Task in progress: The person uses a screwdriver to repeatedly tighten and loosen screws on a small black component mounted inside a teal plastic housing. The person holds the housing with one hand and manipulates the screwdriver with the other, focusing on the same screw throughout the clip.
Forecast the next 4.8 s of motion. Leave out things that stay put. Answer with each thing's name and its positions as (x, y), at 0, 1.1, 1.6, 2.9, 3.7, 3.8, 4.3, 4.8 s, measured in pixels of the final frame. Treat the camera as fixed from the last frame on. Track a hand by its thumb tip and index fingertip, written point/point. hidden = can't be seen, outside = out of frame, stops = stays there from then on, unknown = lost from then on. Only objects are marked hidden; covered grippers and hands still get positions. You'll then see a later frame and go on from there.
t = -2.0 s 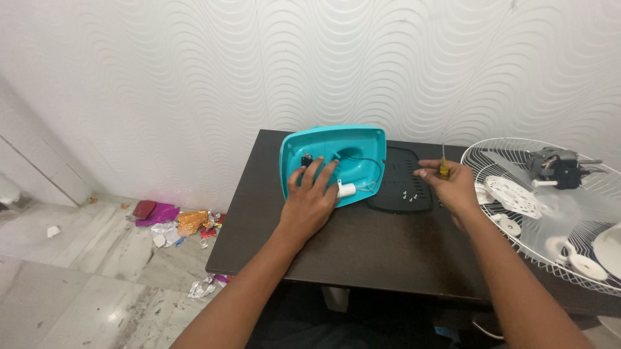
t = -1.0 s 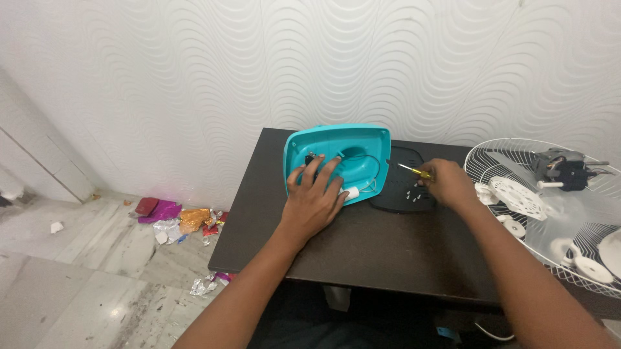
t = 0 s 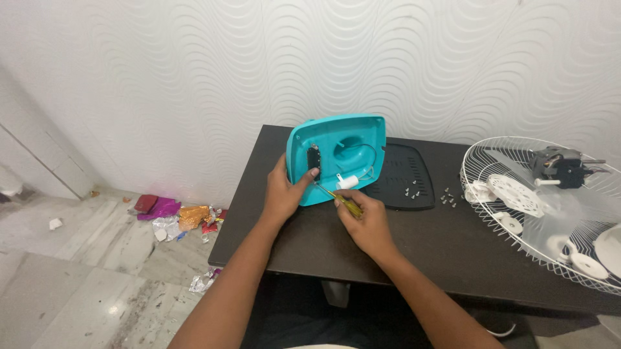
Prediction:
yellow-handled screwdriver: (343, 201) (333, 192) (329, 189) stops
right hand: (338, 204)/(336, 195) (331, 194)/(339, 194) (326, 198)/(333, 185) (326, 189)/(339, 192) (326, 193)/(340, 199) stops

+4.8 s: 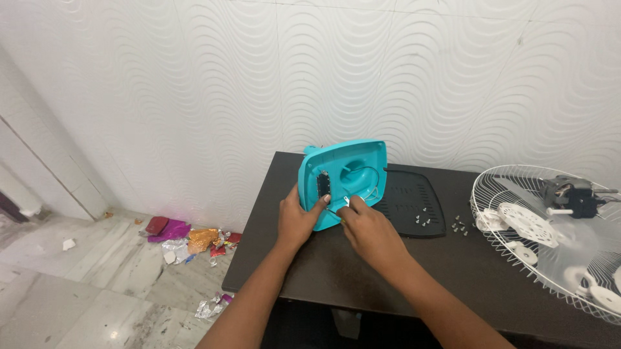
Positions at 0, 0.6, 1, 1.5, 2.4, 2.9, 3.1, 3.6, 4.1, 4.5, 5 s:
yellow-handled screwdriver: (339, 216) (338, 217) (343, 219) (341, 219) (340, 217) (335, 224) (330, 228) (340, 224) (339, 223) (390, 203) (415, 193)
right hand: (341, 223)/(341, 214) (339, 219)/(347, 221) (338, 227)/(346, 211) (338, 224)/(346, 219) (328, 217)/(334, 209) (330, 224)/(334, 214) (330, 227)/(331, 216) (331, 223)/(337, 213) (333, 224)/(336, 215) (378, 198)/(382, 193) (412, 202)/(414, 196)

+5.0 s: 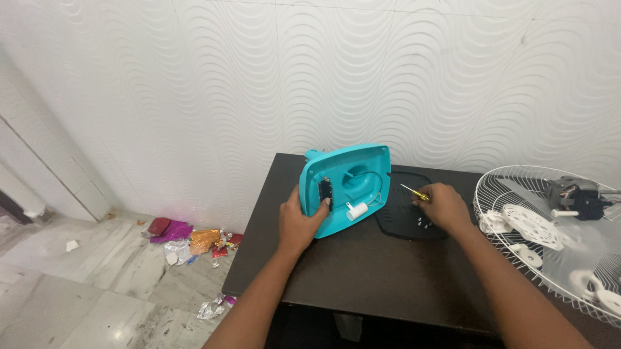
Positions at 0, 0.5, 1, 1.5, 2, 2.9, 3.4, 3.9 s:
teal plastic fan base housing: (344, 188) (344, 185) (328, 163) (329, 175) (327, 177) (322, 175) stops
yellow-handled screwdriver: (418, 194) (422, 187) (355, 208) (373, 192) (372, 203) (342, 219) (324, 206) (322, 208)
black switch block: (325, 193) (324, 190) (313, 183) (332, 201) (332, 201) (329, 197) stops
left hand: (329, 201)/(315, 187) (327, 197)/(315, 195) (319, 194)/(316, 188) (311, 197)/(301, 188) (309, 200)/(296, 187) stops
right hand: (416, 203)/(418, 197) (413, 191)/(414, 185) (339, 206)/(345, 195) (367, 196)/(373, 181) (371, 206)/(371, 190) (334, 218)/(333, 211) (328, 213)/(341, 216) (323, 213)/(333, 216)

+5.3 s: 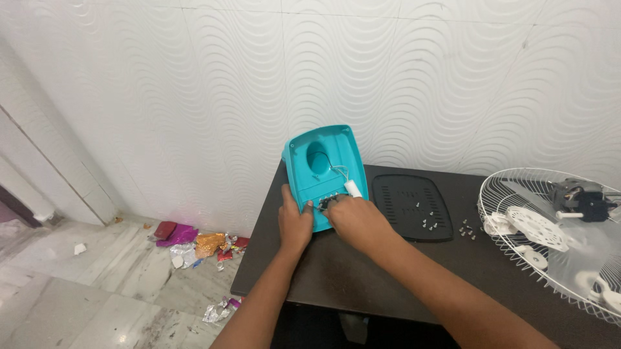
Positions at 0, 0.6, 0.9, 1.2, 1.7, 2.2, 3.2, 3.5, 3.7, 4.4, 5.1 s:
yellow-handled screwdriver: (324, 210) (324, 209) (323, 209) (324, 209) (323, 211) (325, 210) (324, 211) (324, 212) (324, 212) (353, 226) (350, 229)
left hand: (309, 201)/(295, 187) (309, 201)/(296, 187) (309, 201)/(297, 189) (308, 202)/(296, 189) (308, 200)/(296, 189) (309, 201)/(297, 190) (308, 196)/(299, 188) (307, 196)/(299, 190) (308, 195)/(299, 188) (320, 215)/(321, 203) (323, 214)/(317, 211)
right hand: (329, 216)/(336, 215) (327, 217)/(330, 210) (326, 216)/(343, 216) (328, 220)/(330, 209) (323, 216)/(340, 219) (326, 217)/(336, 216) (338, 218)/(330, 211) (326, 219)/(338, 219) (338, 220)/(333, 212) (351, 231)/(351, 219) (349, 235)/(349, 224)

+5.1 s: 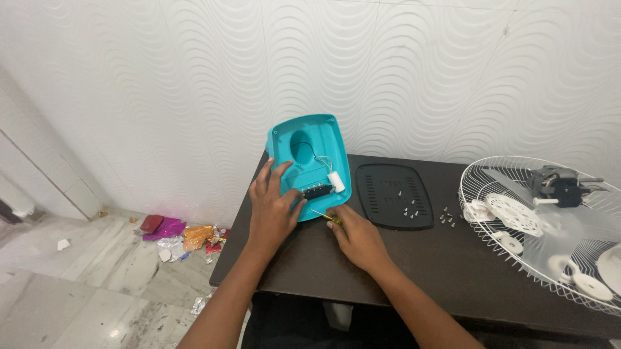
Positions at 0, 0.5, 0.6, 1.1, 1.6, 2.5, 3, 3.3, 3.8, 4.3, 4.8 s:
teal plastic fan base housing: (310, 167) (309, 168) (308, 168) (306, 168) (306, 168) (306, 168) (306, 168) (306, 168) (306, 168) (306, 169) (317, 181)
yellow-handled screwdriver: (331, 218) (330, 220) (329, 220) (367, 206) (383, 200) (406, 182) (451, 191) (446, 209) (428, 218) (370, 234) (334, 222)
black switch block: (316, 192) (318, 193) (317, 193) (313, 194) (313, 194) (313, 194) (313, 194) (313, 194) (313, 194) (317, 197) (319, 213)
left hand: (303, 204)/(297, 201) (306, 196)/(297, 199) (305, 197)/(294, 202) (340, 200)/(337, 207) (360, 192)/(372, 206) (368, 196)/(366, 199) (358, 194)/(348, 169) (339, 190)/(319, 163) (298, 182)/(274, 163) (281, 176)/(289, 176) (280, 180)/(296, 184)
right hand: (330, 224)/(330, 213) (329, 225)/(330, 215) (329, 226)/(330, 218) (354, 202)/(358, 203) (368, 200)/(364, 194) (409, 191)/(409, 186) (437, 188)/(427, 184) (435, 203)/(423, 196) (413, 214)/(407, 210) (363, 231)/(363, 217) (327, 221)/(328, 201)

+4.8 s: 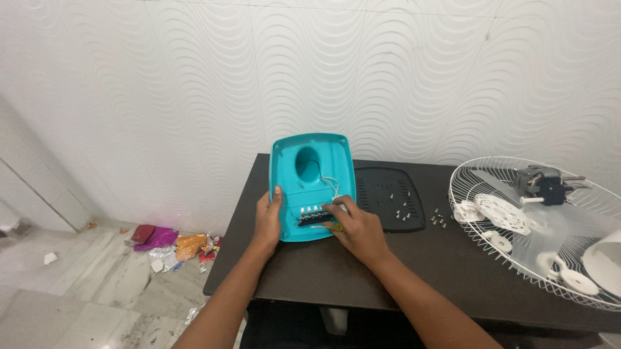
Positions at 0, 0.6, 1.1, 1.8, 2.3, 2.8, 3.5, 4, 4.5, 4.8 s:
yellow-handled screwdriver: (330, 227) (330, 232) (330, 227) (342, 220) (342, 218) (341, 223) (345, 224) (352, 212) stops
left hand: (276, 187)/(291, 190) (288, 190)/(296, 194) (314, 214)/(301, 199) (310, 210)/(299, 197) (310, 209)/(301, 196) (309, 207)/(267, 173) (324, 219)/(325, 207) (325, 220)/(325, 210) (326, 219)/(323, 206) (323, 218)/(322, 206)
right hand: (324, 226)/(324, 206) (324, 224)/(323, 208) (326, 224)/(323, 205) (336, 218)/(343, 207) (337, 223)/(343, 210) (336, 221)/(344, 210) (336, 211)/(341, 193) (344, 209)/(355, 179) stops

